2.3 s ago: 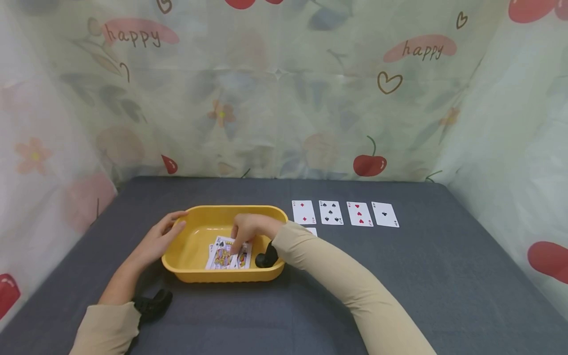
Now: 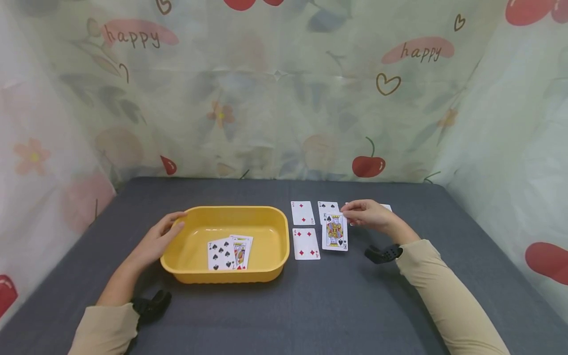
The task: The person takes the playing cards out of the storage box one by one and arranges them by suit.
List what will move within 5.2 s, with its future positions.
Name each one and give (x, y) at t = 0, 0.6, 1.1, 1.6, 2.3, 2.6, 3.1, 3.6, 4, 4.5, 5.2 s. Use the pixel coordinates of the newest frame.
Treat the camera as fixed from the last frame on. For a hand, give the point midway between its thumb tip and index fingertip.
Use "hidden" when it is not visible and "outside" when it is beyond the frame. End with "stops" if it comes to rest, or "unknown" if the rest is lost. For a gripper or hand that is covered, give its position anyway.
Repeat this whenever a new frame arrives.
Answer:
king of spades card: (335, 232) (337, 242) stops
seven of spades card: (222, 254) (222, 254) (222, 254) (222, 254) (222, 254) (222, 254) (222, 254) (222, 255) (220, 254) (228, 243) (257, 226)
right hand: (339, 212) (340, 225) (341, 223) (304, 210) (243, 219) (231, 228) (228, 237) (232, 243) (231, 242) (237, 223) (266, 206)

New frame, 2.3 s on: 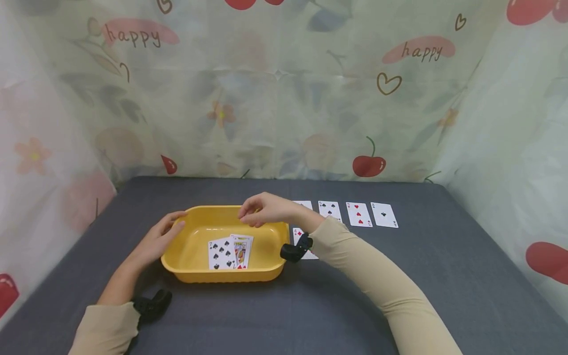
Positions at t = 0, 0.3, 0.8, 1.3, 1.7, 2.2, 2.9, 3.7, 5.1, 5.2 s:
seven of spades card: (222, 254) (222, 254) (222, 254) (223, 255) (220, 254) (228, 243) (258, 225) (310, 226) (345, 283) (345, 284)
right hand: (244, 219) (231, 228) (229, 236) (233, 243) (232, 241) (237, 223) (267, 205) (318, 207) (350, 260) (350, 260)

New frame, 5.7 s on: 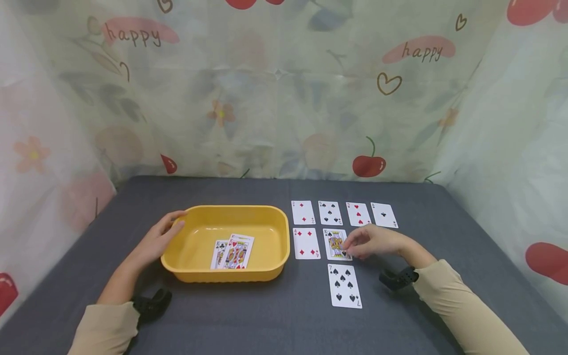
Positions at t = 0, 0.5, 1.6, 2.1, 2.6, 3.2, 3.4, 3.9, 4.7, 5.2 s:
king of hearts card: (235, 253) (235, 253) (235, 253) (235, 253) (236, 254) (235, 251) (235, 246) (249, 230) (284, 225) (318, 226)
right hand: (344, 249) (308, 223) (235, 225) (238, 236) (244, 242) (241, 237) (240, 227) (255, 209) (289, 203) (320, 204)

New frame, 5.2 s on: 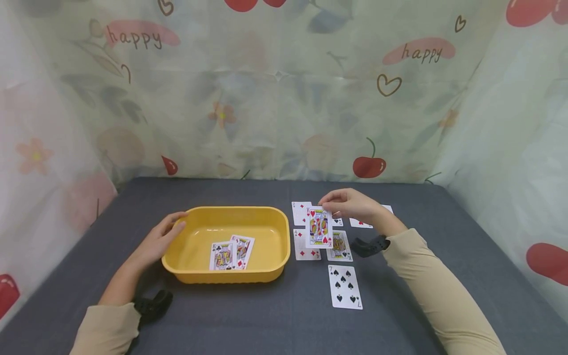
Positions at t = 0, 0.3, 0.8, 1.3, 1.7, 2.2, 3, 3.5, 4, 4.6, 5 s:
king of hearts card: (319, 227) (340, 229) (367, 237) (370, 245) stops
right hand: (320, 205) (340, 207) (361, 216) (365, 227) (364, 228) (366, 225) (279, 212) (237, 225) (228, 235) (234, 245) (233, 241)

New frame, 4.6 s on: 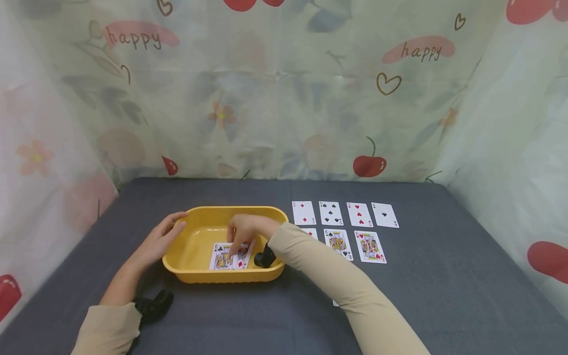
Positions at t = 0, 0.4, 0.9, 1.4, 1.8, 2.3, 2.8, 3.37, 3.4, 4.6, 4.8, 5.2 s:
king of clubs card: (224, 257) (222, 255) (235, 243) (259, 228) (287, 223) (333, 224) (377, 231) (400, 242) (400, 242) hidden hidden (400, 246)
right hand: (234, 245) (233, 241) (240, 221) (265, 207) (294, 202) (338, 203) (376, 208) (398, 221) (398, 222) (326, 209) (301, 211) (261, 213)

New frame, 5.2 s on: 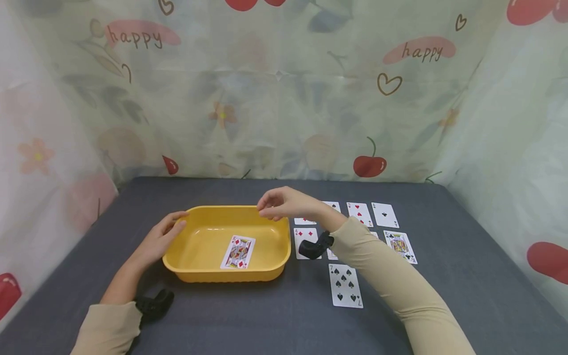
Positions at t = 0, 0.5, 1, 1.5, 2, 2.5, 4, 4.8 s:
queen of diamonds card: (238, 252) (238, 252) (238, 252) (237, 254) (232, 250) (251, 236) (312, 265) (314, 286)
right hand: (261, 212) (237, 222) (239, 235) (241, 244) (239, 230) (252, 214) (310, 240) (308, 258)

